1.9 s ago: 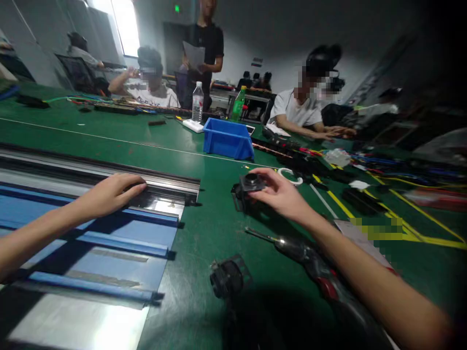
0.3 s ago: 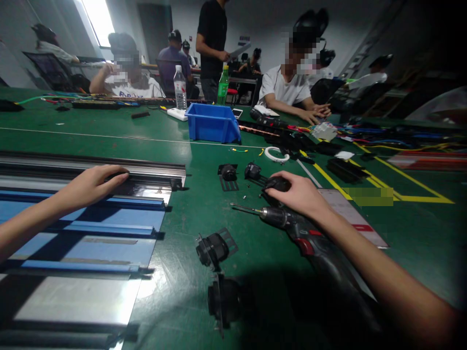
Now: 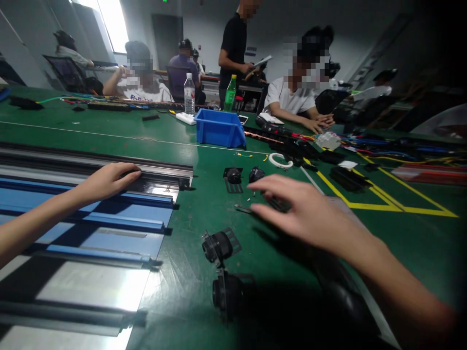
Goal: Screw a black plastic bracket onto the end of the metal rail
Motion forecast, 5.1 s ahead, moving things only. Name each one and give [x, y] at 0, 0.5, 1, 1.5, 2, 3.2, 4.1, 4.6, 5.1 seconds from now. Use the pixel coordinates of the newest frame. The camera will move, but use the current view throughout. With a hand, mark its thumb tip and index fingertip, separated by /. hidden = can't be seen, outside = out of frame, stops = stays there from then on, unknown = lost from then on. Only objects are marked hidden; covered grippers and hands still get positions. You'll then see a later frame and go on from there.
black plastic bracket: [218, 246] [227, 188] [226, 184] [226, 180] [235, 180] [224, 220] stops
black plastic bracket: [229, 295] [229, 295] [229, 295] [229, 295] [229, 295] [227, 295] [255, 183] [255, 189] [254, 188]
right hand: [255, 208]/[245, 190] [223, 203]/[221, 165] [229, 190]/[227, 180] [226, 184]/[225, 167] [234, 188]/[233, 163] [243, 309]/[209, 267] [250, 187]/[251, 175] [256, 192]/[251, 177] [258, 191]/[251, 176]

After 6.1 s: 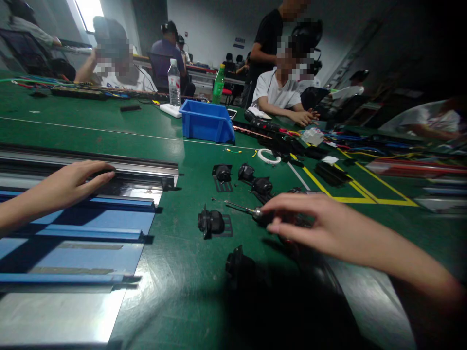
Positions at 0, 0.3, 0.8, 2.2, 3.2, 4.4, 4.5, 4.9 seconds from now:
black plastic bracket: [296, 196] [297, 195] [286, 170] [291, 176] [315, 210] [263, 247] stops
right hand: [273, 225]/[262, 213] [295, 198]/[293, 180] [277, 174]/[285, 164] [282, 169]/[281, 169] [308, 209]/[306, 177] [246, 194]/[248, 190] [235, 179]/[241, 178] [219, 175]/[225, 170]

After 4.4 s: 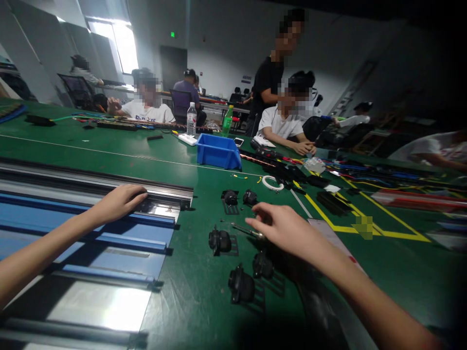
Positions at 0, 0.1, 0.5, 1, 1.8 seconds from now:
black plastic bracket: [230, 199] [230, 199] [228, 197] [229, 196] [220, 196]
right hand: [249, 219]/[252, 215] [241, 205]/[246, 204] [227, 200]/[233, 195] [230, 198]/[229, 189] [220, 200]/[221, 187]

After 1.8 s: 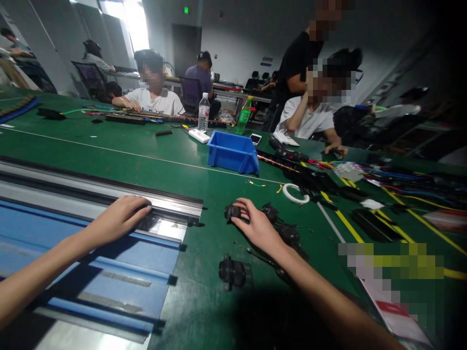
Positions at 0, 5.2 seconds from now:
black plastic bracket: [233, 213] [206, 218]
left hand: [150, 212]/[152, 209] [200, 223]/[207, 202]

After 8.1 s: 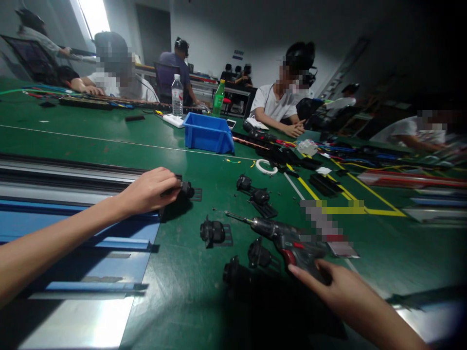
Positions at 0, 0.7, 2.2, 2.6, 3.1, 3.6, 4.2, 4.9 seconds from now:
black plastic bracket: [186, 191] [185, 190] [185, 190] [190, 187] [193, 182] [195, 182] [195, 182] [187, 183]
black and red cordless drill: [296, 242] hidden [276, 186] [265, 179] [257, 180] [254, 179] [254, 179] [241, 168]
left hand: [177, 190]/[177, 191] [176, 189]/[174, 191] [175, 188]/[174, 187] [189, 176]/[190, 177] [190, 179]/[190, 179] [189, 181]/[192, 180] [191, 180]/[198, 175] [185, 187]/[174, 182]

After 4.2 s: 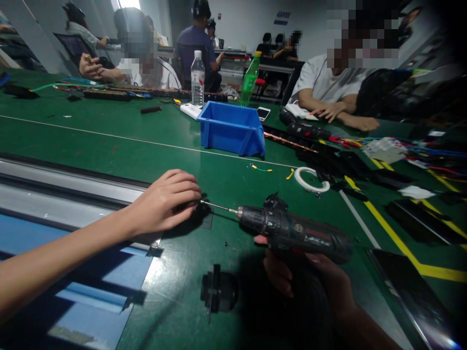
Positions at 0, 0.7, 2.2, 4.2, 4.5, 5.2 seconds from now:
black plastic bracket: [198, 211] [188, 211] stops
black and red cordless drill: [297, 233] [275, 212] hidden hidden hidden [275, 206]
left hand: [194, 208]/[204, 200] [185, 216]/[171, 208] [182, 216]/[172, 219] stops
right hand: [305, 252]/[262, 237] [281, 225]/[247, 215] unknown

